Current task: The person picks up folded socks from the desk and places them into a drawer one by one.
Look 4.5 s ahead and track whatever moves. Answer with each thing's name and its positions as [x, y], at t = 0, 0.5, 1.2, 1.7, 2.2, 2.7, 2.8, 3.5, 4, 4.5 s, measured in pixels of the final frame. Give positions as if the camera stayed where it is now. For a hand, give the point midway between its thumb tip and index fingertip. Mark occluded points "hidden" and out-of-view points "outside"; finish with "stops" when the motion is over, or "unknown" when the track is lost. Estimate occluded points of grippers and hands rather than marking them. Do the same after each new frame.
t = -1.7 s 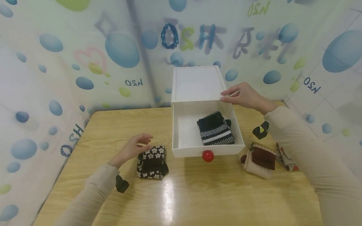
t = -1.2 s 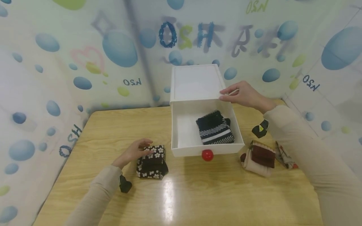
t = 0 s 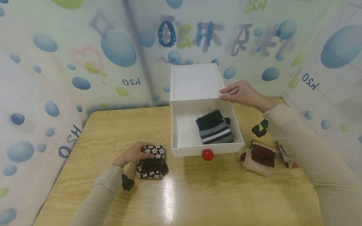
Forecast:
dark brown folded socks with white flowers: [151, 163] [151, 163] [150, 162] [150, 161] [146, 156] [140, 153] [139, 153] [134, 145] [153, 133] [175, 124]
left hand: [151, 150] [150, 151] [148, 150] [150, 149] [143, 143] [135, 141] [133, 140] [123, 129] [145, 115] [168, 107]

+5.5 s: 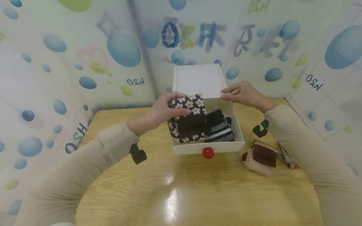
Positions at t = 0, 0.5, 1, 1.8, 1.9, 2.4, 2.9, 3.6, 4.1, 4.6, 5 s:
dark brown folded socks with white flowers: [188, 119] [191, 123] stops
left hand: [186, 105] [189, 110] [191, 114] [194, 117] [194, 117] [195, 115] [197, 113] [196, 110] [194, 107] [197, 116] [198, 137]

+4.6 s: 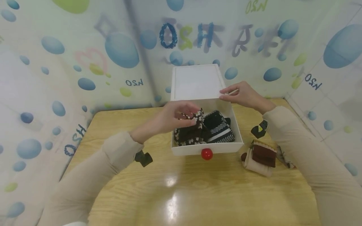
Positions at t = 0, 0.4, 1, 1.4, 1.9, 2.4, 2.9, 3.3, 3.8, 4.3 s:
white drawer with red knob: [206, 128] [206, 128] [206, 128] [206, 128] [206, 128] [205, 127] [205, 127] [204, 125] [203, 121] [202, 117]
left hand: [195, 117] [195, 138] [202, 166] [202, 165] [200, 157] [202, 157] [203, 156] [202, 152] [201, 143] [200, 131]

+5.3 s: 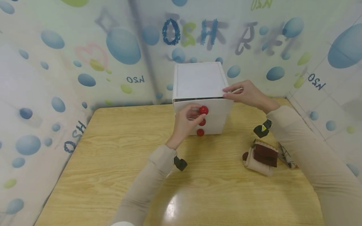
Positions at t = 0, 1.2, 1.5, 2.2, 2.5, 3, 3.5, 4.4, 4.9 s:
left hand: [201, 111] [197, 107] [185, 95] [181, 93] stops

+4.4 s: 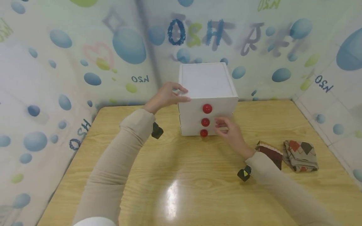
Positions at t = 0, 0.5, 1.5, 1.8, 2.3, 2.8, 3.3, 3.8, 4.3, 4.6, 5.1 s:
white drawer with red knob: [205, 122] [205, 121] [206, 126] [207, 128] [208, 134] [209, 137] stops
right hand: [212, 124] [203, 123] [204, 132] [205, 140] [208, 153] [209, 161] [209, 163] [211, 165] [229, 166] [248, 158] [266, 143]

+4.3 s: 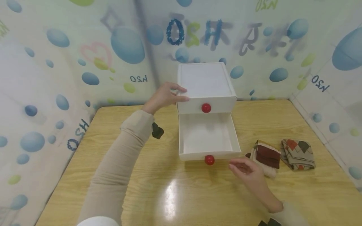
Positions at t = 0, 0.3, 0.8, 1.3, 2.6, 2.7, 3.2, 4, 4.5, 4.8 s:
right hand: [228, 165] [247, 157] [264, 142] [260, 143] [256, 144] [256, 144] [258, 143] [259, 148] stops

